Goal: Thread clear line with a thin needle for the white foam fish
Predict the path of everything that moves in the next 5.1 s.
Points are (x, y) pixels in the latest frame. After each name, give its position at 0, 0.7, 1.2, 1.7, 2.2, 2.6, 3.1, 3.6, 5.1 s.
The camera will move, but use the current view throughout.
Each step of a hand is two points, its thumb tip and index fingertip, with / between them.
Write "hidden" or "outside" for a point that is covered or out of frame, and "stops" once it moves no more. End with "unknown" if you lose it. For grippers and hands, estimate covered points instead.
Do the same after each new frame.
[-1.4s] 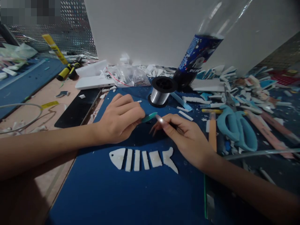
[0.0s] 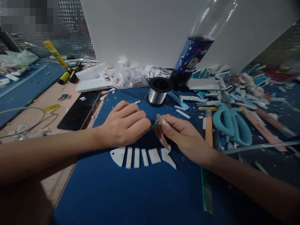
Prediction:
thin needle with clear beaded line: (157, 126) (165, 118) (165, 119) (161, 118) (157, 120) (157, 121) (157, 121) (157, 120) (155, 120)
left hand: (149, 124)/(143, 127) (139, 114)/(135, 114) (139, 117)/(141, 115) (150, 114)/(146, 123) (150, 114)/(147, 122) (149, 114)/(146, 121) (151, 114)/(146, 121) (148, 113)/(141, 123) (151, 115)/(148, 122)
right hand: (159, 119)/(163, 140) (162, 114)/(166, 131) (163, 113)/(167, 128) (164, 117)/(163, 133) (162, 119)/(161, 136) (162, 120)/(162, 136) (162, 120)/(162, 137) (163, 120)/(162, 136) (159, 123)/(159, 135)

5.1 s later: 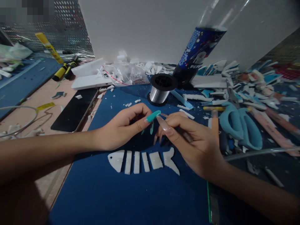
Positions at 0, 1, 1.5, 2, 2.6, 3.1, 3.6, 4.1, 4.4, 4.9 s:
thin needle with clear beaded line: (157, 122) (154, 124) (155, 126) (154, 124) (157, 123) (157, 126) (162, 125) (169, 123) (172, 122) (159, 124)
left hand: (153, 117)/(149, 124) (146, 118)/(141, 132) (148, 121)/(139, 130) (149, 118)/(140, 128) (148, 118)/(141, 129) (152, 119)/(144, 129) (142, 98)/(139, 97) (149, 116)/(144, 118) (149, 116)/(144, 119) (149, 111)/(145, 123)
right hand: (162, 126)/(162, 139) (157, 125)/(158, 138) (155, 126)/(156, 138) (156, 125)/(156, 137) (163, 119)/(154, 136) (159, 125)/(162, 141) (162, 121)/(168, 138) (167, 115)/(172, 133) (170, 114)/(175, 132) (163, 124)/(166, 141)

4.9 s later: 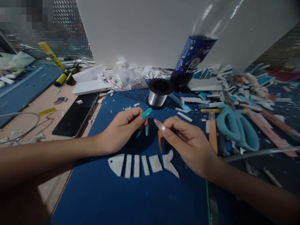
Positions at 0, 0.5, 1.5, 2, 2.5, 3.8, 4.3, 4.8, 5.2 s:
thin needle with clear beaded line: (157, 128) (155, 127) (153, 127) (151, 129) (154, 129) (176, 128) (176, 128) (176, 126) (167, 126)
left hand: (148, 115)/(144, 127) (150, 116)/(145, 129) (151, 119)/(143, 129) (152, 120)/(145, 131) (149, 121)/(141, 133) (144, 115)/(145, 117) (149, 114)/(145, 114) (148, 91)/(142, 102) (147, 112)/(143, 124)
right hand: (161, 127)/(164, 144) (159, 127)/(161, 143) (157, 127)/(159, 140) (153, 128)/(160, 144) (164, 118)/(158, 137) (174, 111)/(173, 128) (174, 111)/(173, 130) (176, 111)/(174, 129) (169, 123)/(163, 137)

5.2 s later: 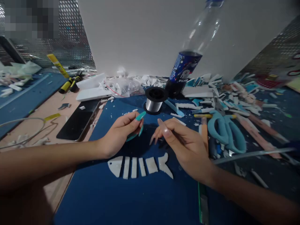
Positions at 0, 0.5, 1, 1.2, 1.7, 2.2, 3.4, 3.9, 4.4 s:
thin needle with clear beaded line: (160, 129) (152, 130) (151, 131) (151, 131) (151, 129) (148, 130) (152, 134) (153, 136) (154, 145)
left hand: (143, 117)/(139, 128) (147, 124)/(141, 134) (147, 125)/(142, 134) (147, 125)/(142, 135) (149, 125)/(145, 134) (142, 124)/(136, 134) (148, 127)/(144, 133) (144, 121)/(141, 129) (143, 120)/(140, 126)
right hand: (162, 127)/(156, 139) (159, 132)/(156, 141) (157, 133)/(155, 141) (157, 132)/(155, 141) (154, 132)/(153, 140) (153, 131)/(150, 141) (152, 129)/(152, 146) (163, 116)/(156, 122) (165, 125)/(171, 129)

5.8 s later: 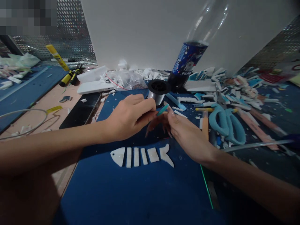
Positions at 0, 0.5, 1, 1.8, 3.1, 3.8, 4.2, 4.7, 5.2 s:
thin needle with clear beaded line: (162, 121) (158, 121) (161, 125) (163, 124) (152, 122) (149, 122) stops
left hand: (155, 109)/(148, 117) (155, 107)/(147, 113) (125, 131)/(128, 133) (132, 117)/(129, 120) (148, 115)/(143, 126) stops

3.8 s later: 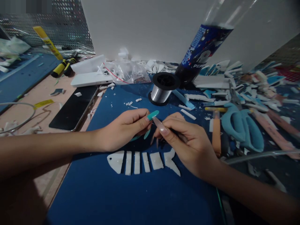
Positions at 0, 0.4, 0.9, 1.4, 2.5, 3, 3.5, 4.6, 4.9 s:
thin needle with clear beaded line: (154, 124) (154, 124) (154, 124) (154, 124) (155, 121) (159, 123) (163, 126) (170, 131) (170, 131)
left hand: (154, 116)/(147, 129) (154, 116)/(146, 130) (153, 115)/(146, 129) (154, 116)/(147, 129) (150, 113)/(142, 123) (151, 118)/(144, 128) (157, 116)/(151, 126) (139, 121)/(138, 121) (141, 113)/(135, 118)
right hand: (158, 125)/(158, 140) (157, 125)/(157, 141) (158, 126)/(159, 142) (156, 126)/(158, 142) (159, 120)/(159, 141) (165, 118)/(155, 136) (163, 119)/(163, 139) (167, 112)/(166, 130) (167, 114)/(166, 131)

